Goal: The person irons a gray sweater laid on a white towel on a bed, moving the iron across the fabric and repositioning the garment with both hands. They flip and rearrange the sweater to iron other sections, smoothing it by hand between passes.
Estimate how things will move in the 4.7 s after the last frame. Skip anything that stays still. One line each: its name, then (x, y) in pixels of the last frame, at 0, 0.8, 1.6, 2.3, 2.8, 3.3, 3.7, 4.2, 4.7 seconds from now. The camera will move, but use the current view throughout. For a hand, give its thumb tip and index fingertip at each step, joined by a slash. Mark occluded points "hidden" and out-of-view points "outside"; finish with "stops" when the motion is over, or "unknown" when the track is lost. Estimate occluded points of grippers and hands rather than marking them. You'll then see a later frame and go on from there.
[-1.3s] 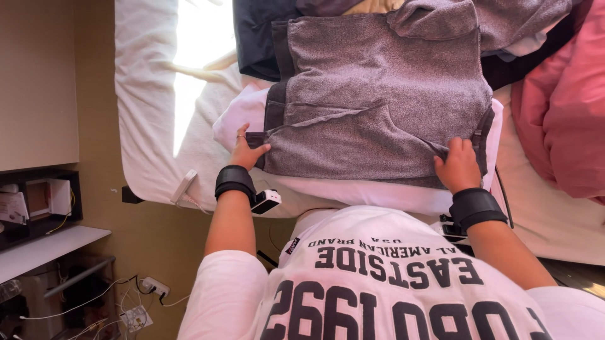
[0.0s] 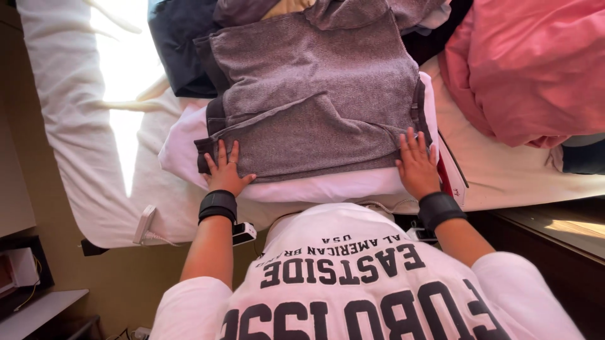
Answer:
gray sweater: (317, 94) (323, 88) (324, 84) (323, 73) stops
red and white iron: (451, 177) (451, 177) (451, 177) (451, 177) (451, 177) (446, 166) (459, 156) (449, 157) (230, 150)
left hand: (254, 178)/(236, 142) (283, 130)/(284, 114) (325, 90)/(325, 90) (314, 135)/(311, 103) (271, 162)/(241, 129) (254, 171)/(226, 156) (243, 171)/(222, 159) (232, 152)/(220, 156) (233, 152)/(230, 151)
right hand: (400, 161)/(402, 137) (429, 146)/(431, 146) (365, 122)/(368, 121) (349, 150)/(344, 123) (383, 170)/(379, 138) (424, 188)/(432, 168) (431, 172)/(442, 164) (453, 183)/(467, 173) (259, 152)/(262, 138)

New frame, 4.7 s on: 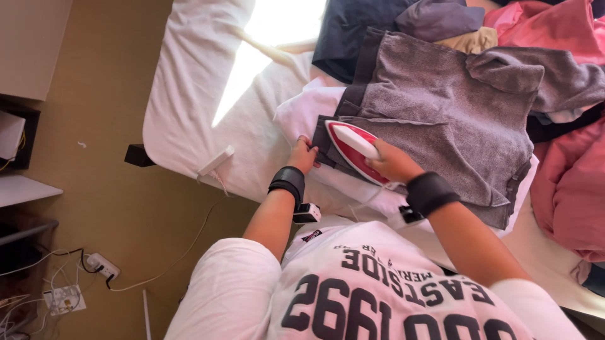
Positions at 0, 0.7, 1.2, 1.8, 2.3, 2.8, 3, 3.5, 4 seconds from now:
gray sweater: (444, 118) (444, 118) (444, 118) (427, 127) (430, 121) (431, 120) (438, 124) (448, 120) (429, 116)
red and white iron: (361, 153) (420, 161) (455, 189) (461, 194) (497, 221) (532, 254) (534, 245) (509, 226) (518, 236)
left hand: (316, 148)/(311, 145) (306, 143)/(306, 144) (305, 140)/(304, 141) (327, 155)/(301, 142) (321, 149)/(302, 140) (317, 148)/(296, 137) (317, 147)/(296, 135) (317, 151)/(300, 144) (337, 146)/(308, 144)
right hand: (367, 163)/(372, 151) (424, 168)/(435, 167) (457, 199)/(468, 201) (460, 191)/(467, 195) (490, 217)/(498, 219) (518, 245)/(521, 248) (507, 236)/(512, 238) (480, 233)/(482, 228) (491, 194)/(510, 194)

